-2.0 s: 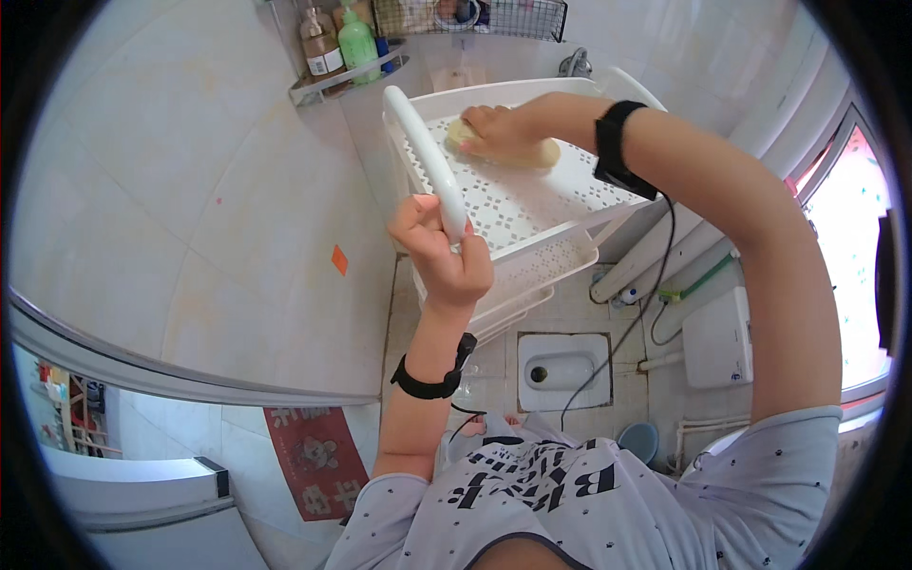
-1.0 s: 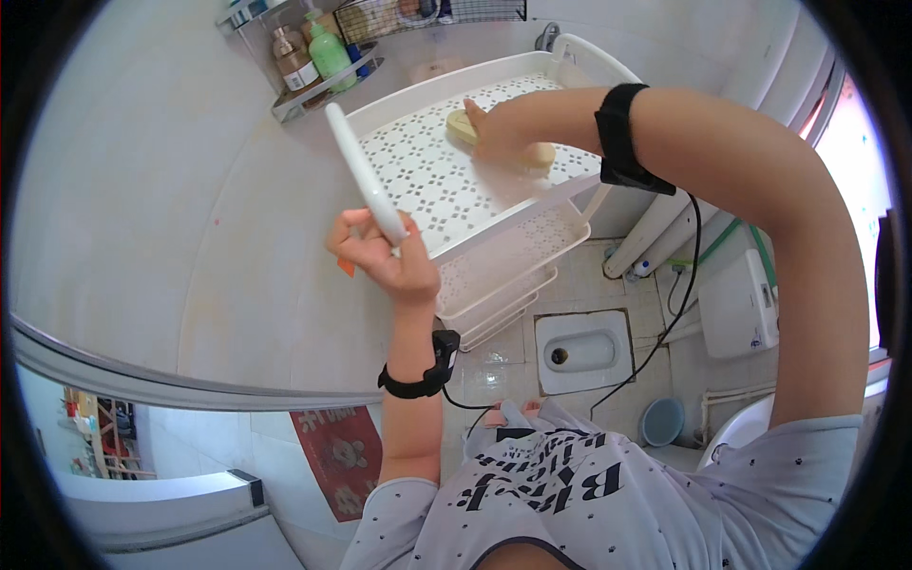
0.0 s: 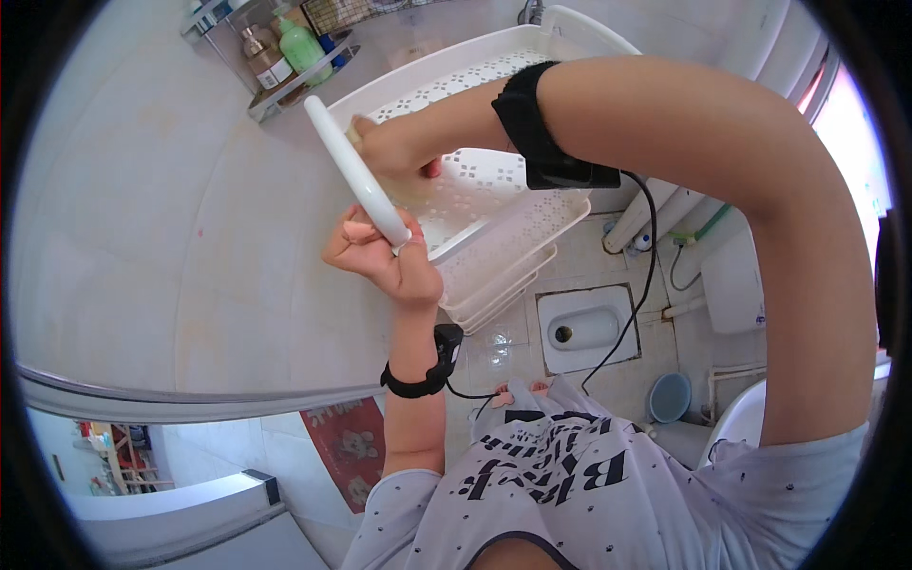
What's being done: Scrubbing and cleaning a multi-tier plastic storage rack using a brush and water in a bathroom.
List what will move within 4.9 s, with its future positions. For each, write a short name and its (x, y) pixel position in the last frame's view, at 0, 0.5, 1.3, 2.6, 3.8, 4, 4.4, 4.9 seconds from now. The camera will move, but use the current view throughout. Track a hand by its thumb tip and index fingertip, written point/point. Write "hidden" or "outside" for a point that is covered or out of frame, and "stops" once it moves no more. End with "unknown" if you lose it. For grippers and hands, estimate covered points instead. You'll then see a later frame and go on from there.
white multi-tier plastic storage rack: (470, 164) (460, 177) (477, 197) (470, 193) (462, 185) (449, 184) (452, 175) (461, 180)
pale yellow scrub brush: (378, 150) (444, 198) (520, 117) (380, 138) (468, 83) (372, 127) (437, 89) (517, 87)
left hand: (404, 232)/(364, 231) (394, 237)/(348, 242) (397, 246)/(360, 230) (393, 275)/(349, 238) (415, 262)/(377, 229) (409, 265)/(368, 238) (421, 267)/(385, 240) (417, 263)/(387, 234)
right hand: (377, 176)/(361, 138) (394, 206)/(361, 169) (504, 151)/(459, 124) (407, 139)/(370, 121) (468, 87)/(452, 79) (392, 120)/(381, 107) (448, 94)/(429, 79) (496, 105)/(503, 68)

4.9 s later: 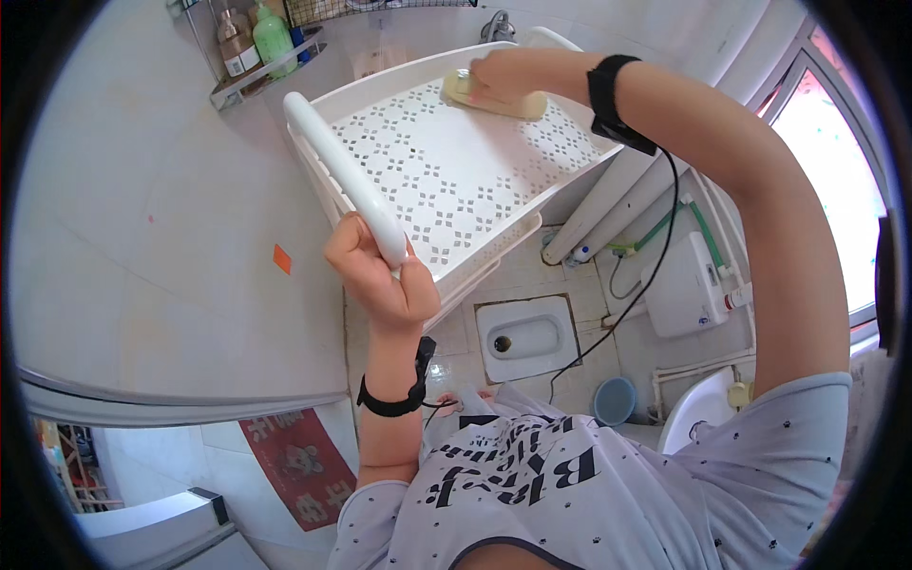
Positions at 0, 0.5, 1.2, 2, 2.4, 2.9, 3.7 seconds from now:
white multi-tier plastic storage rack: (449, 174) (460, 164) (467, 173) (506, 155) (497, 158) (500, 147) (521, 190)
pale yellow scrub brush: (493, 95) (548, 130) (544, 124) (572, 139) (520, 120) (524, 135) (601, 193)
left hand: (395, 255)/(371, 223) (405, 256)/(380, 225) (403, 249)/(379, 224) (458, 186)/(434, 163) (393, 166)/(373, 150) (472, 162)/(448, 145) (498, 190)/(496, 167)
right hand: (472, 110)/(481, 76) (512, 140)/(528, 108) (518, 141)/(535, 110) (542, 153)/(581, 126) (481, 144)/(532, 109) (514, 148)/(547, 118) (578, 189)/(630, 178)

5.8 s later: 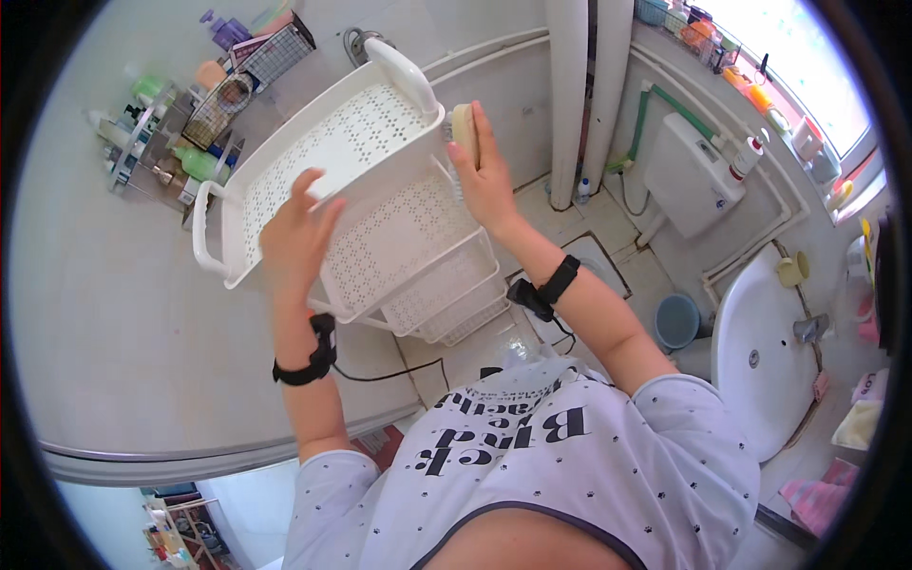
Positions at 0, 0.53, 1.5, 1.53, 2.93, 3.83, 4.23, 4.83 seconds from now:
white multi-tier plastic storage rack: (370, 199) (351, 202) (350, 220) (351, 219) (334, 224) (340, 193) (361, 194) (361, 202)
pale yellow scrub brush: (462, 140) (388, 168) (404, 151) (390, 163) (383, 189) (359, 193) (375, 188) (383, 203)
left hand: (342, 197)/(316, 172) (322, 202)/(308, 193) (331, 202)/(322, 190) (334, 201)/(324, 189) (288, 190)/(283, 187) (328, 183)/(316, 166) (343, 178)/(333, 163) (345, 177)/(333, 193)
right hand: (451, 144)/(478, 103) (373, 182)/(396, 133) (373, 169)/(416, 121) (372, 172)/(414, 124) (398, 154)/(358, 178) (366, 138)/(339, 153) (384, 138)/(360, 147) (383, 157)/(363, 170)

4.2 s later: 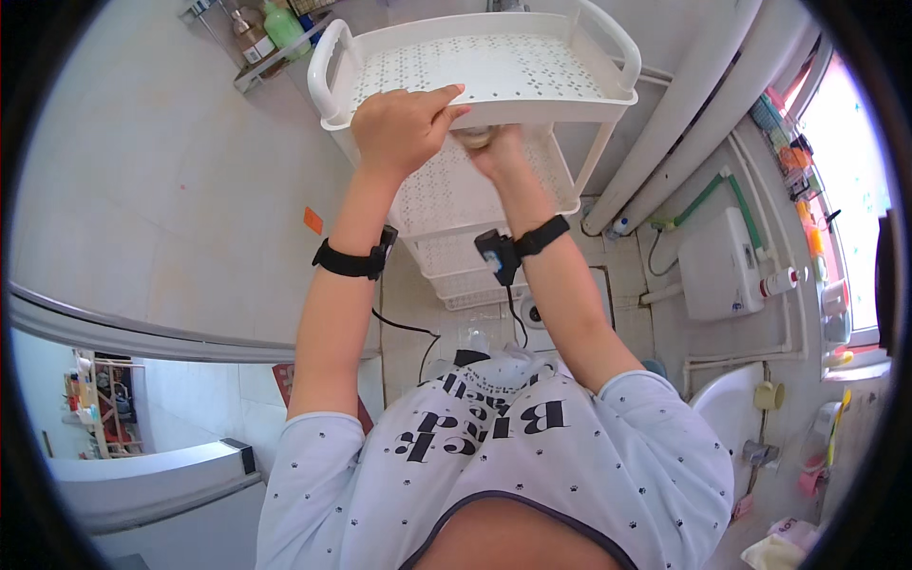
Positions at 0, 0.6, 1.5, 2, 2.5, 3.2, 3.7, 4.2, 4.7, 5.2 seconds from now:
white multi-tier plastic storage rack: (473, 135) (467, 143) (418, 153) (425, 158) (442, 161) (470, 155) (449, 160) (443, 160) (457, 156) (429, 168)
pale yellow scrub brush: (472, 135) (472, 154) (421, 230) (414, 232) (420, 239) (453, 195) (400, 221) (397, 235) (407, 225) (389, 242)
left hand: (466, 110)/(462, 91) (471, 110)/(445, 119) (400, 147)/(390, 130) (401, 156)/(385, 145) (406, 159)/(391, 149) (422, 150)/(408, 137) (410, 154)/(394, 147) (397, 164)/(380, 159) (413, 152)/(396, 147) (397, 177)/(367, 179)
right hand: (508, 94)/(475, 89) (497, 111)/(466, 111) (416, 239)/(408, 207) (413, 244)/(403, 212) (423, 248)/(410, 218) (441, 196)/(450, 173) (393, 230)/(408, 218) (385, 235)/(401, 203) (399, 240)/(410, 219) (375, 232)/(393, 204)

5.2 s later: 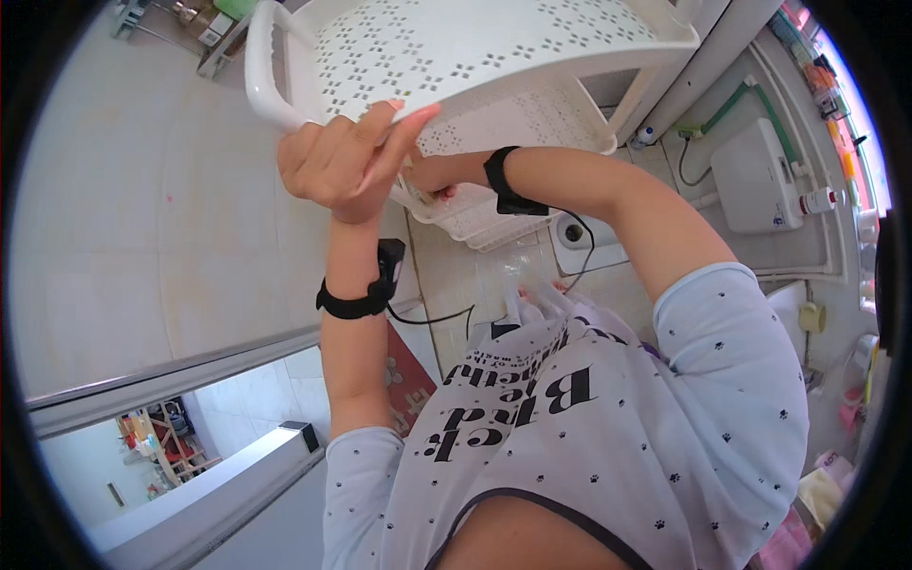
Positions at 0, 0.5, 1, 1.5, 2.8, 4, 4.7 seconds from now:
white multi-tier plastic storage rack: (477, 93) (504, 82) (510, 77) (486, 78) (503, 84) (505, 75) (497, 79)
pale yellow scrub brush: (419, 182) (423, 158) (425, 149) (421, 148) (469, 145) (442, 144) (442, 161)
left hand: (433, 109)/(392, 118) (454, 88)/(411, 97) (447, 74)/(404, 84) (429, 65)/(394, 73) (434, 62)/(397, 68) (446, 69)/(404, 64) (452, 71)/(398, 73)
right hand: (402, 174)/(416, 140) (403, 153)/(414, 114) (408, 147)/(412, 113) (422, 152)/(410, 120) (483, 162)/(463, 128) (432, 144)/(434, 113) (432, 161)/(433, 120)

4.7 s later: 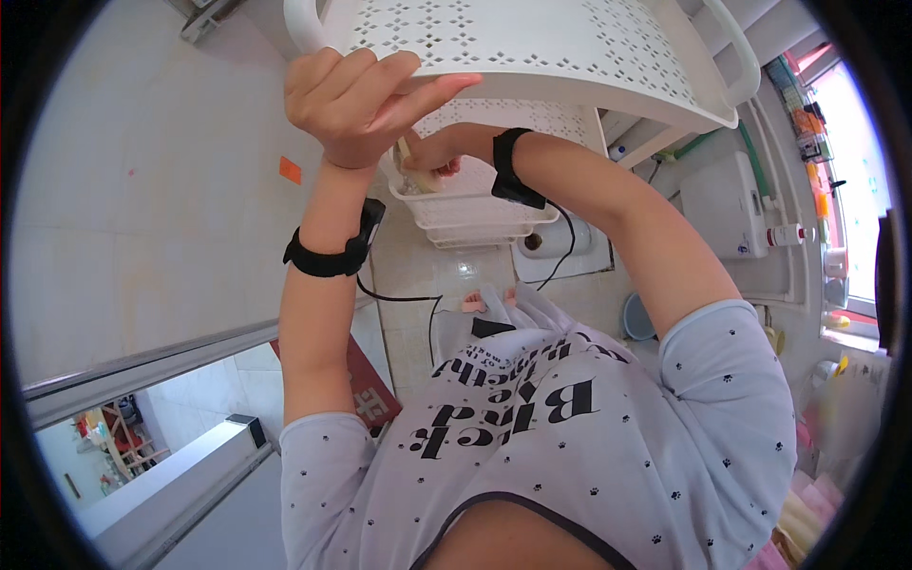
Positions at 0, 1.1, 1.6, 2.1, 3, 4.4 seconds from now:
white multi-tier plastic storage rack: (506, 93) (532, 116) (524, 95) (508, 99) (507, 105) (485, 120)
pale yellow scrub brush: (416, 167) (490, 168) (517, 153) (453, 99) (482, 89) (464, 102)
left hand: (463, 78)/(408, 72) (440, 74)/(425, 43) (502, 192)/(494, 182) (501, 192)/(493, 187) (492, 193)/(483, 191) (496, 214)/(474, 213)
right hand: (406, 166)/(411, 123) (495, 182)/(484, 152) (518, 167)/(510, 139) (462, 117)/(439, 88) (500, 94)/(464, 91) (466, 96)/(460, 82)

